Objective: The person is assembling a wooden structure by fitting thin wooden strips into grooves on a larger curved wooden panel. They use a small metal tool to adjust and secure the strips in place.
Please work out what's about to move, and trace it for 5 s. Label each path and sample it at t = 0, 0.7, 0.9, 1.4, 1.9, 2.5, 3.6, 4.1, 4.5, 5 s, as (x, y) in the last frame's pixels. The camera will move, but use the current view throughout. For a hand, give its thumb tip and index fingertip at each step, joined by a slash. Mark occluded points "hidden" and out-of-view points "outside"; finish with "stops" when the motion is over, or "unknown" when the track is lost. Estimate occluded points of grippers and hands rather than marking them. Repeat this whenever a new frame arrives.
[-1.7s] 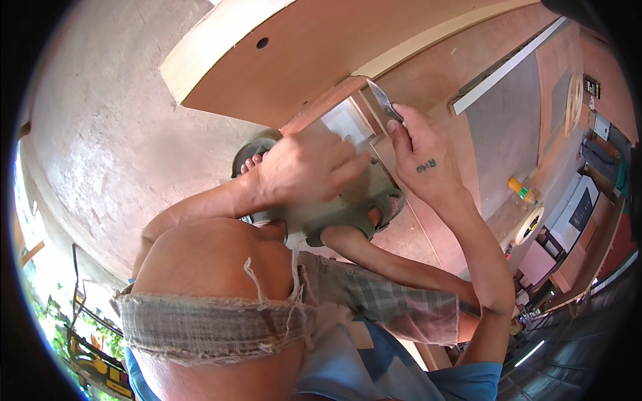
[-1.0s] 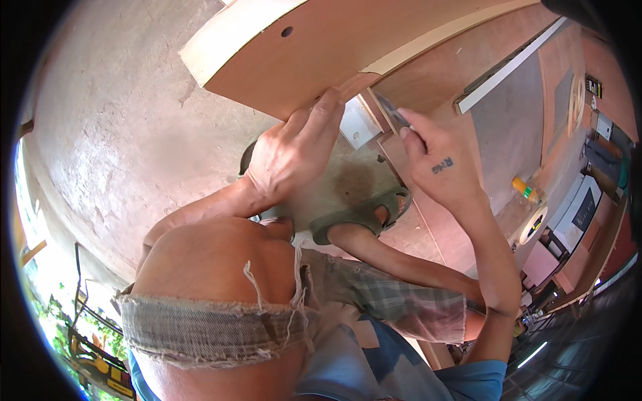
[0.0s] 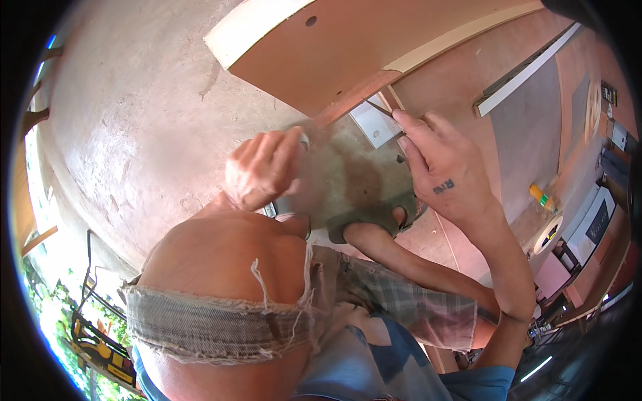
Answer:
small metal knife: (384, 110) (388, 112) (369, 113) (368, 138) (413, 107) (417, 89) (427, 219) (385, 161) (386, 200) (426, 202)
left hand: (289, 144)/(294, 129) (316, 142)/(323, 118) (304, 141)/(306, 127) (324, 139)/(326, 135) (323, 132)/(307, 112) (331, 113)/(322, 112) (333, 122)/(325, 117) (317, 107)/(307, 111) (336, 100)/(326, 107) (330, 106)/(322, 117)
right hand: (409, 141)/(401, 117) (406, 127)/(399, 114) (384, 128)/(378, 112) (380, 152)/(378, 141) (415, 121)/(418, 117) (429, 107)/(433, 89) (430, 232)/(412, 233) (398, 176)/(375, 183) (381, 201)/(373, 190) (427, 221)/(413, 221)

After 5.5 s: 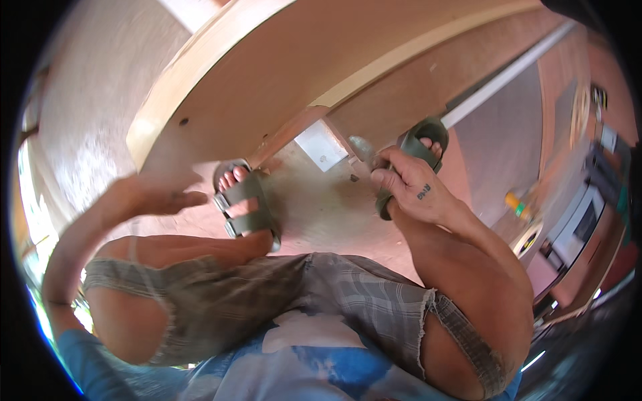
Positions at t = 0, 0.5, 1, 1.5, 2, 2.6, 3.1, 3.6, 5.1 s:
small metal knife: (361, 167) (379, 112) (396, 107) (377, 87) (370, 94) (363, 88) (389, 74) (395, 76) (391, 83)
short piece of wood veneer strip: hidden hidden hidden (337, 86) (339, 92) (339, 89) (343, 87) (346, 80) (352, 81)
left hand: (206, 202)/(199, 185) (317, 149)/(303, 143) (323, 108)/(306, 113) (315, 100)/(306, 92) (318, 103)/(309, 101) (309, 105)/(302, 99) (321, 102)/(306, 100) (313, 102)/(307, 93) (324, 98)/(318, 95)
right hand: (374, 179)/(375, 164) (394, 120)/(388, 106) (409, 118)/(395, 98) (396, 100)/(385, 81) (382, 107)/(395, 93) (379, 98)/(392, 85) (421, 78)/(427, 77) (408, 89)/(418, 85) (399, 94)/(409, 102)

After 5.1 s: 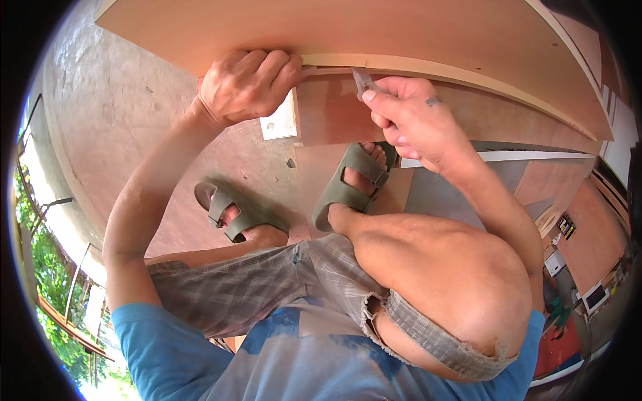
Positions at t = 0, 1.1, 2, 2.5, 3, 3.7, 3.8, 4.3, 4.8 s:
small metal knife: (364, 83) (356, 78) (356, 72) (365, 139) (367, 108) (330, 75) (353, 75) (360, 88) (360, 78)
short piece of wood veneer strip: (327, 60) (326, 57) (328, 54) (330, 58) (227, 126) (208, 131) stops
left hand: (296, 67)/(290, 58) (296, 65)/(291, 57) (293, 62)/(296, 52) (290, 67)/(297, 57) (204, 134)/(197, 132) (261, 111)/(280, 83) (275, 111)/(292, 80) (321, 109)/(323, 86) (358, 85)/(361, 110)
right hand: (365, 96)/(370, 110) (358, 89)/(364, 102) (359, 87)/(365, 88) (368, 157)/(363, 158) (372, 125)/(368, 123) (338, 79)/(330, 93) (360, 79)/(351, 93) (369, 92)/(360, 107) (374, 88)/(370, 110)

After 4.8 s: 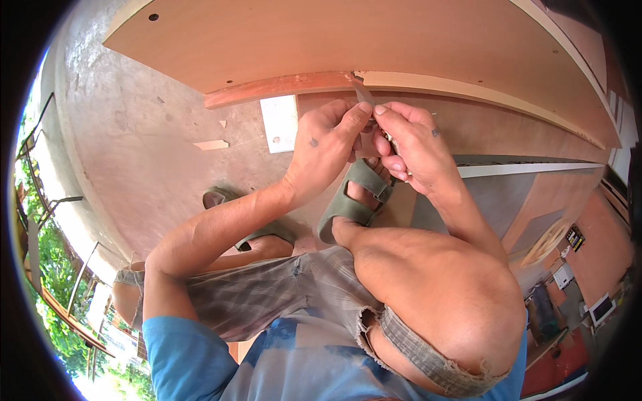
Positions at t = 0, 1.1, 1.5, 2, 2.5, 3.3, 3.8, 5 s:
small metal knife: (364, 96) (370, 102) (388, 90) (371, 99) (375, 96) (370, 98) (380, 101) (375, 106)
left hand: (363, 104)/(366, 128) (373, 107)/(376, 138) (386, 95)/(391, 129) (370, 107)/(371, 131) (381, 97)/(388, 124) (372, 105)/(372, 131) (378, 105)/(380, 131) (372, 101)/(380, 126)
right hand: (379, 106)/(374, 129) (386, 112)/(382, 134) (401, 99)/(395, 119) (386, 112)/(385, 139) (395, 101)/(400, 128) (386, 112)/(383, 138) (393, 112)/(390, 139) (383, 111)/(380, 135)

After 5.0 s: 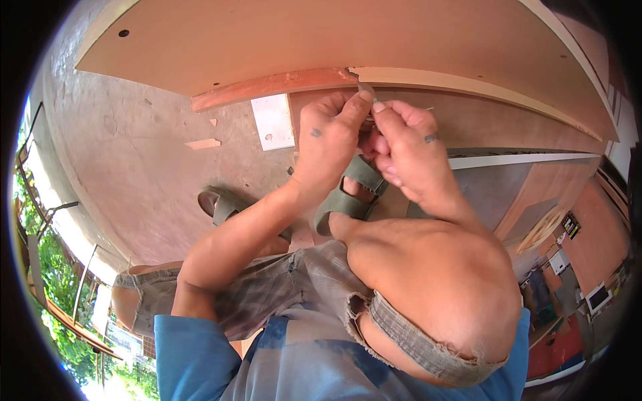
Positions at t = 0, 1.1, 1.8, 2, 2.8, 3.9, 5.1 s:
small metal knife: (368, 94) (386, 104) (373, 89) (377, 88) (363, 87) (366, 85) (392, 90)
left hand: (365, 89)/(374, 115) (375, 72)/(384, 104) (332, 62)/(352, 82) (345, 69)/(350, 93) (361, 106)/(357, 104) (366, 105)/(364, 111) (344, 80)/(353, 66)
right hand: (377, 99)/(374, 125) (390, 86)/(386, 108) (380, 83)/(374, 104) (379, 88)/(378, 106) (374, 90)/(373, 113) (377, 86)/(371, 109) (399, 84)/(400, 106)

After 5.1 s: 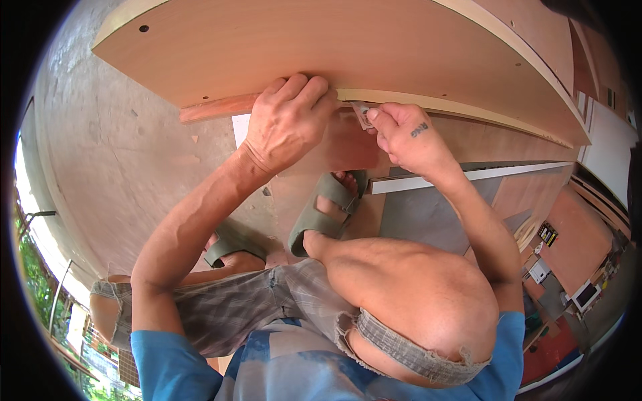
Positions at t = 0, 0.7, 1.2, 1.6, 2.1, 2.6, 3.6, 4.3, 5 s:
small metal knife: (363, 116) (376, 114) (378, 107) (371, 111) (402, 110) (427, 114) (387, 134) (355, 116) (399, 116)
left hand: (320, 107)/(329, 94) (323, 104)/(327, 95) (314, 103)/(325, 91) (316, 104)/(324, 92) (311, 105)/(323, 91) (316, 107)/(321, 92) (315, 105)/(335, 83) (314, 107)/(328, 90) (305, 109)/(328, 90)
right hand: (370, 110)/(370, 130) (399, 133)/(401, 126) (400, 124)/(403, 122) (394, 134)/(396, 131) (424, 131)/(425, 128) (449, 136)/(450, 130) (392, 151)/(398, 146) (361, 131)/(377, 139) (403, 124)/(418, 129)

